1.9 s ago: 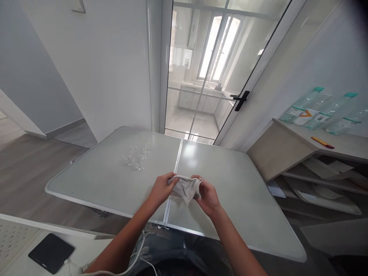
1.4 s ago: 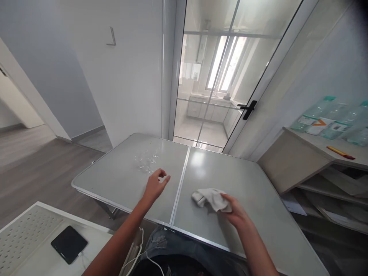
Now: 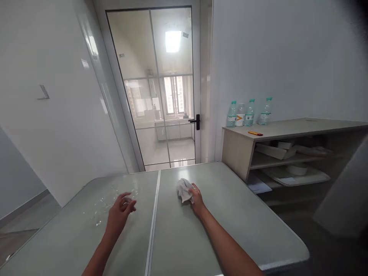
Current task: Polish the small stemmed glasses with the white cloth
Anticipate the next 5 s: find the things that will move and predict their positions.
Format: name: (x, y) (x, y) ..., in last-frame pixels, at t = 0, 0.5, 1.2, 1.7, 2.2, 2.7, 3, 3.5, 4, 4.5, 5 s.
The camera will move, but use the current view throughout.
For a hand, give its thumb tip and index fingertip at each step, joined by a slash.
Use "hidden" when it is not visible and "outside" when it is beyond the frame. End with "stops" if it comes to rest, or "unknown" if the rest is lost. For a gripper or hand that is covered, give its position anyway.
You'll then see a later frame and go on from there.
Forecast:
white cloth: (183, 192) (179, 191) (178, 203) (181, 203) (180, 205) (180, 206) (181, 204) (183, 205) (183, 203) (183, 204) (180, 204)
small clear stemmed glass: (130, 199) (172, 196) (176, 205) stops
left hand: (135, 200)/(131, 195) (172, 202)/(170, 193) (175, 209)/(173, 210) (176, 211)/(175, 203) (175, 206)/(172, 215) unknown

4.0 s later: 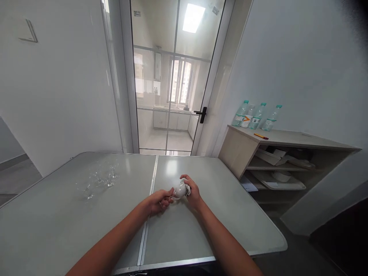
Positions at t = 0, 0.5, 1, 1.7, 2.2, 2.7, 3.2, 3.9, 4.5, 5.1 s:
white cloth: (182, 189) (181, 190) (178, 190) (178, 195) (188, 180) (177, 190) (175, 185) (180, 189) (172, 193) (172, 188)
small clear stemmed glass: (178, 191) (177, 191) (175, 190) (173, 196) (172, 181) (174, 190) (169, 179) (177, 192) (172, 180) (169, 182)
left hand: (176, 188)/(173, 201) (177, 197)/(174, 196) (174, 197)/(173, 191) (172, 192)/(163, 201) (169, 188)/(170, 179) (171, 196)/(171, 196) (171, 182)/(165, 189) (172, 197)/(170, 201) (173, 187)/(169, 191) (169, 190)/(171, 194)
right hand: (184, 182)/(181, 181) (183, 184)/(181, 181) (181, 184)/(179, 182) (180, 189)/(177, 189) (193, 179)/(194, 172) (179, 185)/(175, 185) (179, 183)/(177, 173) (181, 190)/(181, 186) (175, 186)/(171, 180) (171, 189)/(170, 182)

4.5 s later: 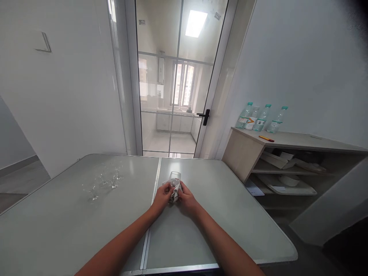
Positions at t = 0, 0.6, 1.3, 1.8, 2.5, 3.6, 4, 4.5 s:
white cloth: (175, 195) (175, 190) (173, 200) (176, 191) (176, 192) (176, 189) (179, 187) (176, 199)
small clear stemmed glass: (175, 182) (172, 183) (170, 185) (167, 184) (169, 184) (166, 183) (170, 186) (171, 186)
left hand: (176, 188)/(172, 193) (172, 192)/(174, 196) (172, 184)/(170, 177) (169, 182)/(167, 175) (172, 185)/(169, 176) (164, 178)/(163, 173) (172, 186)/(170, 176) (175, 189)/(172, 178)
right hand: (178, 188)/(174, 182) (174, 191)/(173, 184) (175, 194)/(180, 190) (182, 184)/(186, 187) (174, 194)/(175, 187) (176, 194)/(176, 191) (185, 180)/(178, 185) (176, 194)/(174, 190)

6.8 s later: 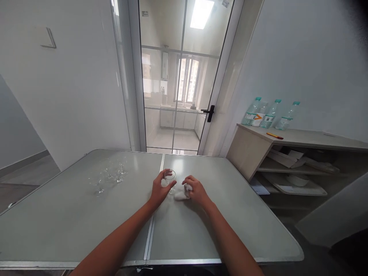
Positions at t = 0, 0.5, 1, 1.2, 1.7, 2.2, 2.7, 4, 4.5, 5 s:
white cloth: (183, 192) (177, 199) (175, 200) (175, 197) (192, 187) (193, 186) (193, 186) (170, 206) (180, 192) (171, 196)
small clear stemmed glass: (170, 179) (170, 180) (171, 181) (173, 178) (197, 172) (201, 170) stops
small clear stemmed glass: (118, 174) (118, 174) (118, 174) (118, 174) (118, 174) (118, 174) (119, 175) (172, 187) (181, 176) (168, 177)
left hand: (175, 181)/(170, 171) (176, 181)/(171, 171) (176, 181)/(171, 169) (175, 181)/(169, 167) (167, 175)/(165, 168) (140, 166)/(142, 159) (127, 169)/(133, 164) (172, 185)/(177, 189) (175, 183)/(171, 173) (165, 173)/(166, 172)
right hand: (190, 192)/(183, 187) (183, 203)/(170, 197) (181, 204)/(170, 195) (180, 202)/(172, 195) (194, 188)/(194, 186) (194, 188)/(195, 187) (194, 187)/(195, 183) (177, 200)/(171, 196) (179, 195)/(172, 188) (178, 186)/(173, 185)

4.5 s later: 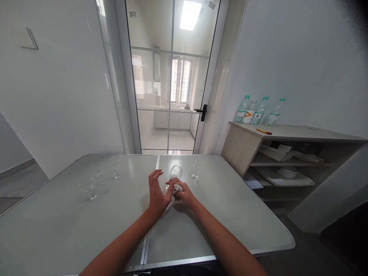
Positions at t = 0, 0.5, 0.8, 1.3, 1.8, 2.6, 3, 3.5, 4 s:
white cloth: (176, 192) (167, 197) (175, 189) (173, 182) (174, 193) (179, 197) (178, 185) (177, 182) (178, 192)
small clear stemmed glass: (175, 176) (163, 178) (161, 179) (162, 178) (159, 181) (167, 177) (167, 179) (173, 186) (175, 189)
left hand: (170, 184)/(166, 173) (160, 174)/(161, 172) (167, 178)/(164, 176) (170, 182)/(164, 177) (167, 183)/(163, 179) (168, 183)/(163, 176) (170, 185)/(167, 174) (174, 195)/(174, 183) (175, 189)/(175, 192)
right hand: (175, 195)/(167, 188) (173, 186)/(168, 185) (181, 177)/(181, 176) (183, 178)/(182, 182) (186, 180)/(185, 186) (184, 180)/(183, 181) (185, 178)/(188, 179) (181, 182)/(180, 177) (185, 181)/(178, 177)

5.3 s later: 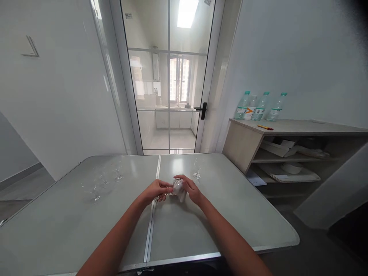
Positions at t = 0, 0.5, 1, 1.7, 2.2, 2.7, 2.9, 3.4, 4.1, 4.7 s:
white cloth: (180, 189) (180, 189) (181, 189) (181, 190) (180, 189) (190, 172) (177, 183) (182, 194) (177, 181) (189, 192)
small clear stemmed glass: (176, 187) (176, 184) (178, 186) (178, 185) (177, 186) (173, 185) (173, 187) (178, 185) (175, 180) (177, 184)
left hand: (173, 189)/(172, 190) (177, 192)/(177, 184) (176, 189)/(176, 190) (178, 191)/(178, 186) (179, 193)/(177, 185) (174, 192)/(172, 181) (173, 192)/(174, 182) (177, 193)/(174, 184) (171, 187)/(169, 187) (175, 195)/(176, 194)
right hand: (182, 181)/(174, 180) (186, 174)/(178, 175) (185, 175)/(180, 179) (187, 175)/(179, 176) (185, 175)/(179, 176) (189, 174)/(190, 170) (178, 190)/(174, 189) (184, 178)/(179, 179) (179, 186)/(172, 183) (183, 177)/(183, 183)

